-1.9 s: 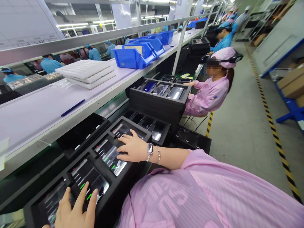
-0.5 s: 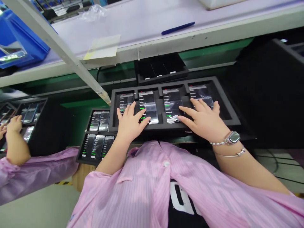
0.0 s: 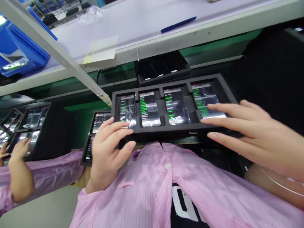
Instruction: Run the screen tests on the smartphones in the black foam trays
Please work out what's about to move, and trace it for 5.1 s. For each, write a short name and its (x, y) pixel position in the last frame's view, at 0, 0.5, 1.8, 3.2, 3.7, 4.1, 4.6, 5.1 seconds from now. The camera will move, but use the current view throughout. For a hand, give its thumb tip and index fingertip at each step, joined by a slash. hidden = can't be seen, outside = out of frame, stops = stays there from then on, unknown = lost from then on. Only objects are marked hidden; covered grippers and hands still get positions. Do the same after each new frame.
blue pen: (179, 25) (179, 25) (179, 25) (179, 25) (179, 25) (179, 25) (179, 25) (174, 33)
left hand: (132, 142)/(132, 135) (145, 131)/(141, 118) (151, 112)/(145, 102) (127, 123)/(118, 113) (128, 123)/(121, 111) (126, 124)/(118, 110) (122, 124)/(115, 112) (120, 120)/(114, 109)
right hand: (217, 138)/(203, 126) (194, 132)/(191, 116) (176, 109)/(179, 101) unknown

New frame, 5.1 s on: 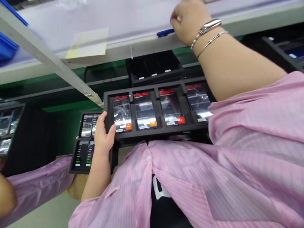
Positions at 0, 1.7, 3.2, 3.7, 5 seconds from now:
blue pen: (170, 31) hidden (209, 118) (183, 126) (143, 135)
blue pen cap: hidden (189, 151) (110, 120) (113, 123) (117, 126)
left hand: (115, 124)/(106, 112) (190, 152)/(181, 153) (112, 123)/(115, 118) (114, 126)/(119, 122) (116, 131)/(121, 121)

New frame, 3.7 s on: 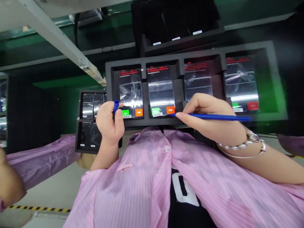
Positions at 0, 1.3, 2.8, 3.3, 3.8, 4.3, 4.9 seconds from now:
blue pen: (215, 117) (157, 123) hidden hidden hidden hidden hidden
blue pen cap: (116, 107) (121, 111) hidden hidden hidden hidden hidden
right hand: (178, 115)/(191, 117) (144, 124)/(148, 125) (259, 119)/(239, 114) (267, 127)/(271, 118) (198, 126)/(196, 111) (228, 116)/(228, 105) (192, 122)/(193, 106)

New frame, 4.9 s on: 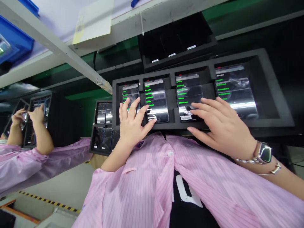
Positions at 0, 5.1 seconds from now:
black smartphone: (156, 101) (146, 94)
left hand: (155, 119)/(147, 107) (143, 88)/(127, 63)

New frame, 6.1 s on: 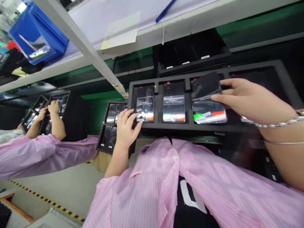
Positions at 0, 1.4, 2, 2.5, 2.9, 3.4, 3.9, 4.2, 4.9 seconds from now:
left hand: (141, 121)/(140, 114) (155, 121)/(150, 111) (173, 110)/(165, 97) (171, 113)/(165, 98) (164, 110)/(157, 94) (145, 111)/(139, 102) (157, 68)/(155, 71) (158, 68)/(154, 73) (144, 98)/(142, 87)
right hand: (207, 96)/(214, 84) (242, 121)/(241, 115) (210, 108)/(214, 97) (198, 119)/(202, 103) (211, 117)/(219, 98) (237, 119)/(263, 96) (235, 48)/(238, 55) (220, 56)/(223, 66) outside/(286, 78)

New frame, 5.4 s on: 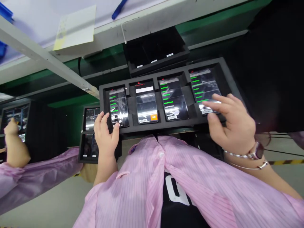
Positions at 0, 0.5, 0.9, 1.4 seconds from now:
left hand: (117, 124)/(109, 113) (159, 70)/(157, 70) (158, 68)/(158, 68) (112, 126)/(104, 115)
right hand: (206, 115)/(200, 105) (179, 119)/(173, 110) (182, 120)/(176, 114) (177, 123)/(173, 112)

